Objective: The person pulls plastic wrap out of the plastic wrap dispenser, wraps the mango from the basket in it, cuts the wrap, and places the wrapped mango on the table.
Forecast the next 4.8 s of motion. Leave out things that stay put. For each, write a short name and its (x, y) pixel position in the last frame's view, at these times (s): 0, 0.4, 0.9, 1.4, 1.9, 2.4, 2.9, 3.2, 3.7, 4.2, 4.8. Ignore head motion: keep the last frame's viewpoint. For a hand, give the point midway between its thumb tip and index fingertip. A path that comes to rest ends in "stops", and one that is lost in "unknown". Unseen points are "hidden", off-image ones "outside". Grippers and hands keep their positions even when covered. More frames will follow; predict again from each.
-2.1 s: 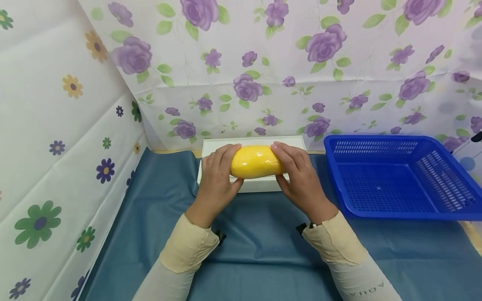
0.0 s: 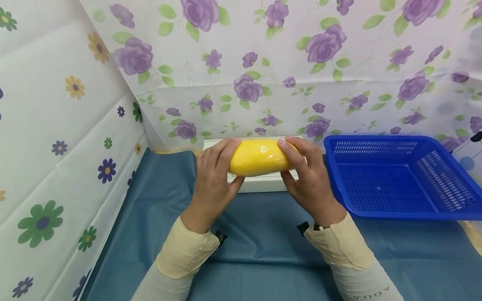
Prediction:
yellow mango: (261, 157) (261, 154) (263, 151) (262, 151) (262, 150) (264, 149) (266, 150) (268, 156) (270, 181) (271, 214) (271, 244)
clear plastic wrap sheet: (261, 175) (261, 175) (263, 174) (262, 174) (263, 175) (264, 176) (266, 177) (267, 183) (264, 184) (260, 186) (261, 204)
left hand: (240, 157) (240, 155) (241, 152) (241, 151) (241, 150) (242, 150) (243, 152) (243, 157) (243, 182) (247, 214) (250, 243)
right hand: (277, 155) (278, 152) (280, 149) (281, 149) (283, 147) (285, 147) (288, 148) (287, 153) (291, 180) (292, 214) (289, 241)

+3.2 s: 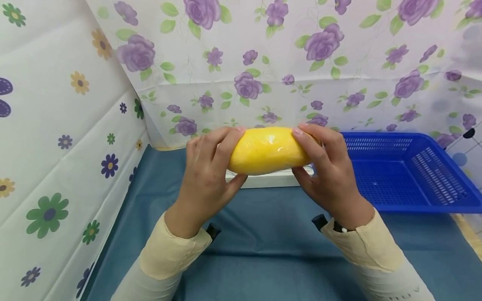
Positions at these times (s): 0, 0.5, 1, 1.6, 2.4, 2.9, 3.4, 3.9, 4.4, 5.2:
yellow mango: (269, 150) (270, 174) (271, 206) (271, 235) (269, 248) (264, 246) (258, 242) (255, 239) (257, 233) (259, 227)
clear plastic wrap sheet: (268, 176) (264, 177) (261, 179) (262, 197) (264, 204) (260, 203) (258, 200) (257, 197) (259, 193) (258, 190)
left hand: (245, 151) (245, 175) (248, 207) (251, 235) (254, 247) (252, 243) (252, 238) (250, 238) (252, 230) (254, 225)
right hand: (287, 147) (291, 173) (292, 205) (289, 232) (282, 246) (268, 245) (255, 243) (255, 236) (254, 230) (254, 224)

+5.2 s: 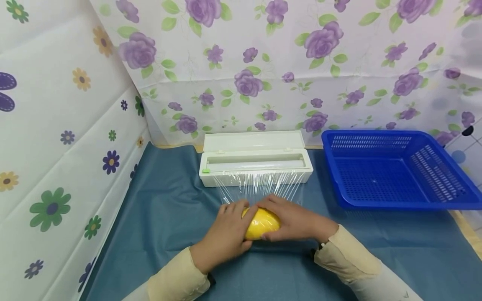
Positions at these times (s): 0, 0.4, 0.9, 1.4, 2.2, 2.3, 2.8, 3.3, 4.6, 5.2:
yellow mango: (258, 223) (258, 222) (258, 216) (259, 209) (258, 200) (257, 199) (256, 195) (258, 190) (256, 178) (260, 172)
clear plastic wrap sheet: (258, 186) (258, 184) (258, 183) (258, 181) (258, 178) (258, 178) (258, 176) (258, 173) (256, 171) (260, 169)
left hand: (253, 221) (252, 220) (253, 213) (253, 209) (253, 199) (252, 197) (253, 192) (252, 192) (248, 178) (259, 172)
right hand: (253, 220) (250, 218) (256, 214) (255, 208) (257, 203) (256, 204) (259, 196) (260, 191) (259, 180) (258, 172)

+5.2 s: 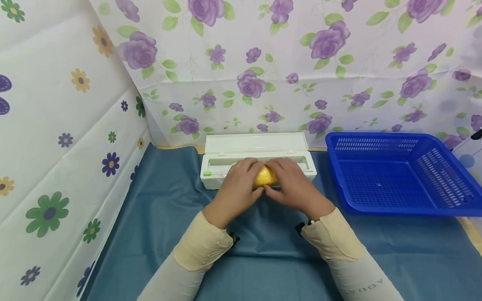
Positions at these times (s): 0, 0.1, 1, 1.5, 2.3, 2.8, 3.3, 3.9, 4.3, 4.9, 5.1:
yellow mango: (263, 176) (263, 175) (258, 169) (259, 168) (259, 160) (260, 156) stops
clear plastic wrap sheet: (262, 172) (263, 171) (258, 169) (259, 168) (259, 164) stops
left hand: (261, 176) (260, 175) (247, 170) (244, 168) (244, 161) (244, 157) stops
right hand: (260, 175) (260, 173) (265, 169) (268, 169) (268, 161) (269, 158) (269, 157) (270, 156) stops

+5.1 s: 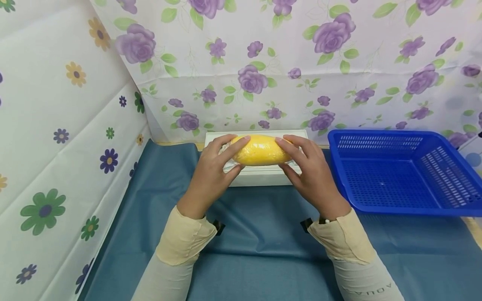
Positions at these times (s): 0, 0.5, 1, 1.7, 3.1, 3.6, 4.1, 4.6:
yellow mango: (261, 150) (262, 149) (262, 148) (264, 148) (266, 151) (266, 153) (267, 164) (265, 183)
clear plastic wrap sheet: (261, 160) (262, 161) (262, 161) (264, 161) (264, 161) (266, 162) (265, 168) (263, 181)
left hand: (244, 153) (243, 152) (243, 152) (243, 153) (242, 157) (242, 159) (243, 169) (243, 186)
right hand: (275, 154) (277, 153) (278, 153) (281, 154) (284, 156) (285, 159) (284, 170) (283, 187)

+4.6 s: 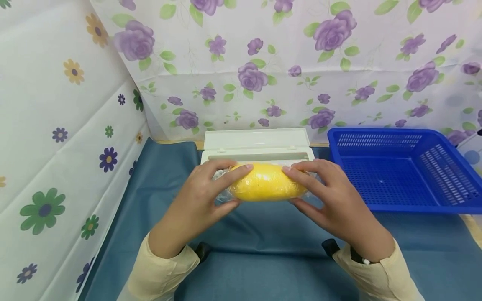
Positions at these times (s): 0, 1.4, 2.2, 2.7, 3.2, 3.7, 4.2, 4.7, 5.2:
yellow mango: (266, 182) (262, 211) (261, 213) (263, 210) (260, 206) (259, 201) (261, 196) (260, 190) (260, 190)
clear plastic wrap sheet: (264, 180) (262, 191) (261, 191) (262, 188) (260, 183) (259, 181) stops
left hand: (244, 185) (245, 213) (253, 211) (255, 205) (254, 195) (252, 186) (252, 198) (251, 191) (251, 191)
right hand: (284, 186) (261, 217) (260, 212) (261, 205) (260, 204) (260, 200) (259, 194) (261, 188) (261, 190)

